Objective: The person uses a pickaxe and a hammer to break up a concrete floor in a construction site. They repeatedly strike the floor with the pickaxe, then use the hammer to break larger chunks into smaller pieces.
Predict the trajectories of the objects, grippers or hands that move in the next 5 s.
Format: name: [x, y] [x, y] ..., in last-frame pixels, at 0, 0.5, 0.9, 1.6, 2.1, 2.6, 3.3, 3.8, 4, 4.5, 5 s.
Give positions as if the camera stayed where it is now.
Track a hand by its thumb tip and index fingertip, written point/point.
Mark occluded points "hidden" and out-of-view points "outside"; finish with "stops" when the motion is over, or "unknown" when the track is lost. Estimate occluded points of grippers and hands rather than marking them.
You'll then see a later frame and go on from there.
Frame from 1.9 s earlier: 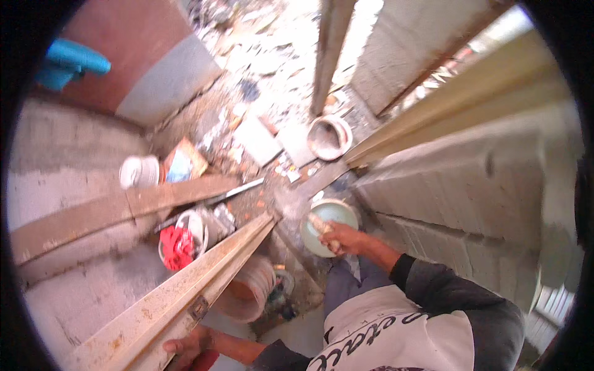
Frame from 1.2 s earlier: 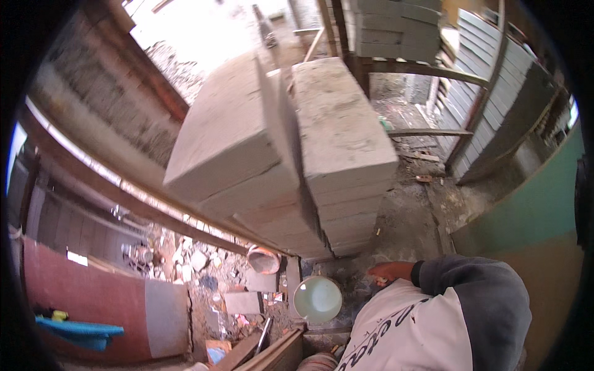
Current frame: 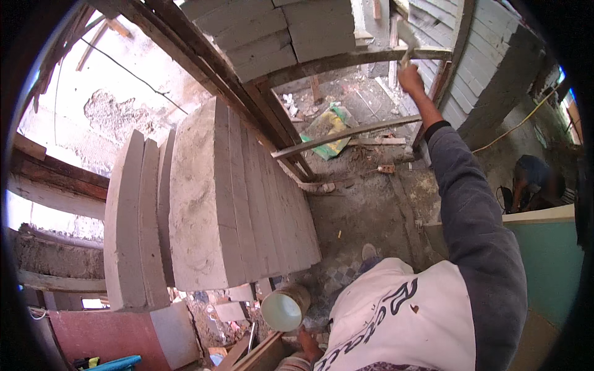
pointed masonry trowel with wooden handle: [407, 50] [412, 60] [398, 82] [399, 63] [400, 208] [477, 173] [434, 144] [470, 195] [488, 189] [491, 165] [507, 155]
left hand: [308, 328]/[304, 323] [301, 306]/[300, 305] [305, 305]/[306, 304] [315, 294]/[314, 292] [316, 247]/[315, 248] [377, 155]/[374, 156] [444, 62]/[437, 54] [437, 56]/[430, 55] [437, 73]/[430, 73] [462, 120]/[456, 122] [489, 110]/[485, 111]
right hand: [400, 69]/[410, 66] [396, 84]/[409, 83] [387, 109]/[400, 104] [394, 74]/[396, 82] [395, 216]/[397, 220] [468, 170]/[475, 181] [437, 154]/[433, 156] [471, 204]/[468, 205] [481, 192]/[480, 195] [485, 169]/[483, 169] [501, 160]/[501, 156]

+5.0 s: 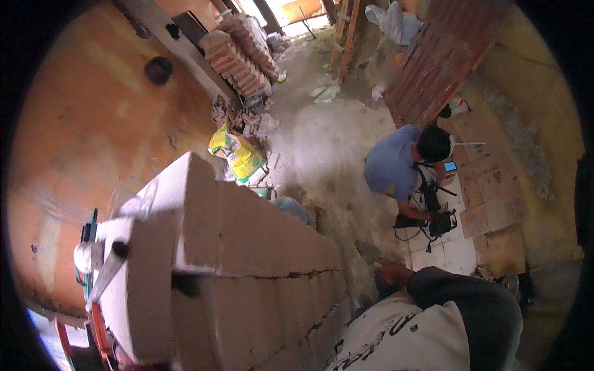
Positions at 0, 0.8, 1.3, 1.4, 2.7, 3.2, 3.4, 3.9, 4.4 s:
pointed masonry trowel with wooden handle: [374, 257] [349, 171] [356, 118] [358, 120] [334, 65] [319, 40] [317, 38] [325, 43] [315, 26]
left hand: [314, 302]/[312, 300] [325, 238]/[325, 242] [279, 165]/[280, 169] [275, 158]/[276, 161] [270, 73]/[272, 75] [285, 67]/[286, 71] [285, 65]/[286, 68] [274, 46]/[275, 48] [286, 44]/[286, 47]
right hand: [380, 281]/[374, 274] [350, 181]/[350, 181] [351, 127]/[353, 129] [354, 129]/[357, 132] [330, 68]/[331, 70] [317, 42]/[319, 42] [316, 39]/[318, 40] [321, 45]/[322, 46] [313, 27]/[315, 28]

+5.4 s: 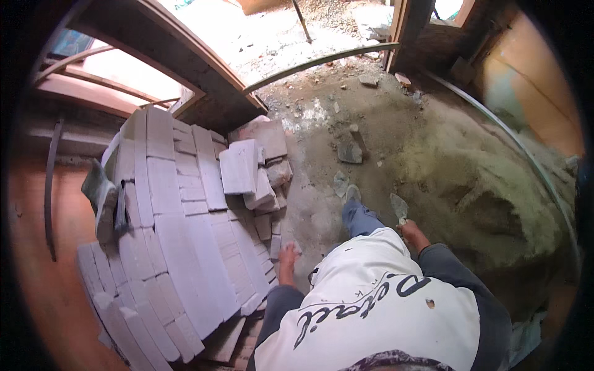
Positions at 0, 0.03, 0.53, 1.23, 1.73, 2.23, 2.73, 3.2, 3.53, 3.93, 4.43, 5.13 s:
pointed masonry trowel with wooden handle: [401, 212] [399, 206] [375, 115] [352, 88] [337, 28] outside outside outside [306, 6] [321, 33] [320, 40] [309, 30]
hoe with long dark, yellow-marked handle: [302, 21] [302, 21] [302, 21] [302, 21] [302, 21] [302, 21] [300, 11] [295, 19] [295, 26] [295, 47] [291, 74] [278, 59]
left hand: [290, 243]/[292, 244] [292, 244]/[294, 245] [287, 209]/[287, 214] [250, 79]/[252, 82] [275, 63]/[276, 69] [280, 75]/[282, 83] [277, 61]/[279, 66] [286, 18]/[279, 21] [288, 1]/[285, 1] [286, 24]/[282, 26] [285, 50]/[282, 52] [277, 15]/[281, 17]
right hand: [398, 230]/[402, 227] [396, 221]/[400, 218] [371, 126]/[375, 126] [345, 97]/[351, 98] [336, 34]/[342, 32] outside outside outside [304, 12]/[310, 10] [316, 33]/[321, 38] [316, 39]/[320, 45] [299, 30]/[303, 37]

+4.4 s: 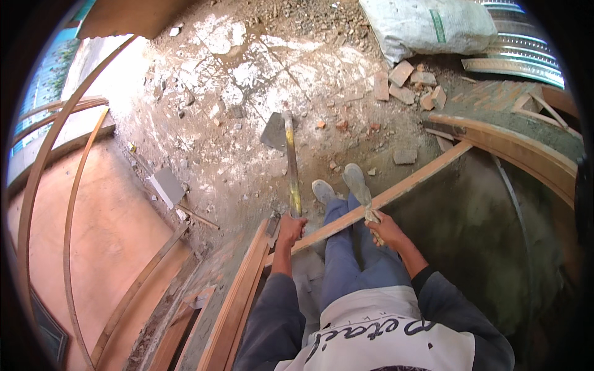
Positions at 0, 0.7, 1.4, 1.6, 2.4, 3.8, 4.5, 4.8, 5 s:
pointed masonry trowel with wooden handle: [365, 199] [344, 188] [397, 215] [409, 222] [392, 239] [407, 199] [416, 190] [420, 187] [398, 202]
hoe with long dark, yellow-marked handle: [291, 162] [289, 209] [294, 193] [319, 203] [362, 126] [379, 139] [385, 155] [383, 154] [384, 161]
left hand: [305, 219]/[300, 221] [308, 275]/[316, 271] [357, 332]/[344, 319] [406, 326]/[410, 313] [485, 212]/[477, 208] [484, 190]/[479, 189] [492, 189]/[485, 193] stops
right hand: [367, 224]/[368, 213] [335, 218]/[338, 209] [364, 239]/[356, 238] [385, 239]/[375, 238] [391, 257]/[388, 250] [400, 221]/[403, 220] [403, 214]/[406, 212] stops

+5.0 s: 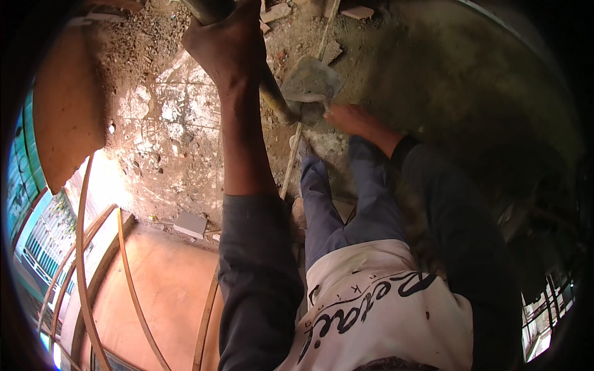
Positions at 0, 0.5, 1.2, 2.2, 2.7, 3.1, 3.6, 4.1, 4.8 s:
pointed masonry trowel with wooden handle: [314, 98] [354, 77] [306, 113] [322, 99] [313, 102] [300, 104] [286, 57] [287, 97] [310, 95]
hoe with long dark, yellow-marked handle: [265, 80] [262, 78] [238, 71] [227, 81] [234, 105] [242, 105] [237, 109] [232, 112] [234, 115]
left hand: outside/[243, 11] [228, 9]/[233, 18] [210, 17]/[212, 25] [192, 35]/[196, 42] [202, 76]/[189, 83] [212, 80]/[197, 87] [207, 88]/[193, 93] [204, 89]/[190, 96] [203, 93]/[190, 98]
right hand: [328, 99]/[337, 100] [342, 90]/[352, 92] [306, 143]/[317, 134] [309, 135]/[313, 134] [308, 126]/[318, 113] [303, 118]/[307, 103] [301, 103]/[304, 90] [304, 116]/[304, 107] [316, 134]/[321, 121]

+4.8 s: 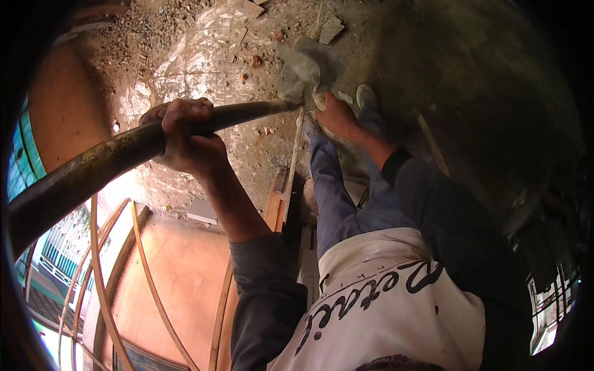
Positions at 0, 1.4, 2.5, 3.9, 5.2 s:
pointed masonry trowel with wooden handle: [310, 77] [331, 71] [329, 77] [329, 86] [339, 74]
hoe with long dark, yellow-marked handle: [213, 119] [209, 123] [205, 107] [230, 113] [216, 101]
left hand: [176, 102]/[164, 109] [189, 105]/[173, 111] [139, 87]/[149, 89] [172, 108]/[176, 107] [157, 110]/[169, 115]
right hand: [319, 117]/[324, 103] [328, 110]/[341, 91] [330, 115]/[341, 100] [327, 126]/[338, 111] [313, 96]/[328, 92]

